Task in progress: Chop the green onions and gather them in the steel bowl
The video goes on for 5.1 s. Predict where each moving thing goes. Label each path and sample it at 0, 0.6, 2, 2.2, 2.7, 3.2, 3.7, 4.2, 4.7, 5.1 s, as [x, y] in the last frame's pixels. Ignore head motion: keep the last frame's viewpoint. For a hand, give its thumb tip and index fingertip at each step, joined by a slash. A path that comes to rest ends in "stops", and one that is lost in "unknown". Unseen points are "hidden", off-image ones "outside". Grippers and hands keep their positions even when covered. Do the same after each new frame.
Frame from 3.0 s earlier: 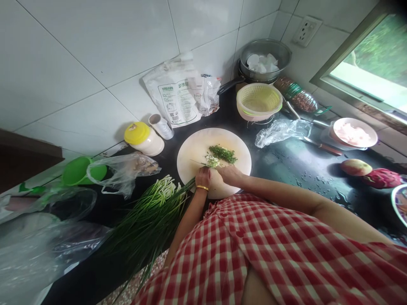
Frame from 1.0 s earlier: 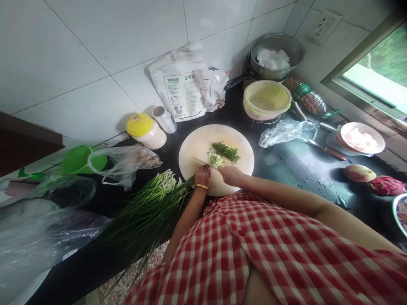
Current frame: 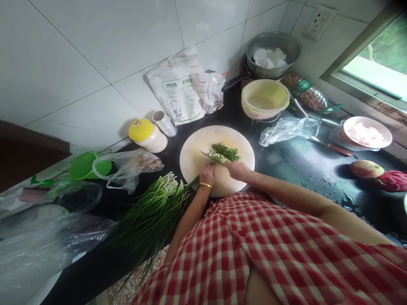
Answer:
kitchen knife: [214, 158] [211, 162] [209, 163] [209, 163] [208, 164] [207, 163] [207, 162] [205, 163] [205, 164] [204, 167]
small bunch of green onions: [195, 183] [195, 183] [194, 185] [194, 185] [195, 185] [194, 185] [194, 188] [193, 188] [193, 189] [194, 194]
right hand: [231, 169]/[226, 167] [226, 171]/[222, 169] [228, 173]/[223, 170] [226, 174]/[222, 172] [225, 173]/[220, 171] [225, 174]/[221, 172] [225, 172]/[221, 169] [223, 174]/[218, 171] stops

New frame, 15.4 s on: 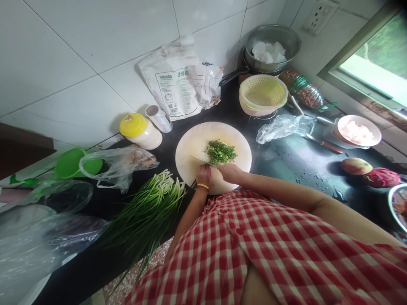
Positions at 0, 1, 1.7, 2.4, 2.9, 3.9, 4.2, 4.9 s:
kitchen knife: [204, 162] [203, 164] [208, 160] [206, 171] [203, 178] [227, 161] [221, 165] [201, 176]
small bunch of green onions: [194, 183] [193, 185] [194, 187] [204, 175] [206, 173] [214, 168] [212, 168] [208, 170]
left hand: [211, 168]/[211, 168] [209, 169]/[210, 169] [210, 172]/[212, 169] [206, 182]/[197, 175] [203, 184]/[200, 180] [209, 164]/[208, 161] [201, 168]/[202, 161] [196, 177]/[196, 176]
right hand: [224, 173]/[220, 171] [222, 173]/[218, 172] [225, 169]/[221, 166] [228, 181]/[223, 178] [223, 187]/[218, 184] [242, 173]/[242, 172] [237, 176]/[235, 175] [217, 190]/[213, 185]

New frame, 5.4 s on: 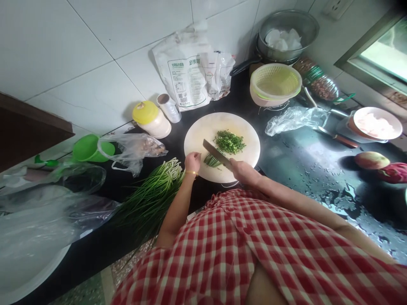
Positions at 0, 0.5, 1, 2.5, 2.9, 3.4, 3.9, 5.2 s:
kitchen knife: [218, 154] [234, 155] [220, 152] [216, 150] [216, 150] [215, 150] [215, 150] [210, 150]
small bunch of green onions: [212, 160] [222, 158] [218, 159] [214, 155] [214, 155] [214, 156] [214, 156] [212, 153]
left hand: [200, 155]/[200, 157] [223, 164]/[219, 155] [217, 161]/[215, 155] [215, 158]/[214, 152] [215, 158]/[215, 153] [214, 157]/[215, 155] [217, 160]/[217, 155] [214, 158]/[216, 157]
right hand: [232, 168]/[230, 166] [247, 165]/[247, 164] [237, 165]/[232, 162] [231, 163]/[228, 160] [231, 163]/[228, 160] [231, 163]/[228, 161] [231, 163]/[228, 160] [225, 162]/[222, 159]

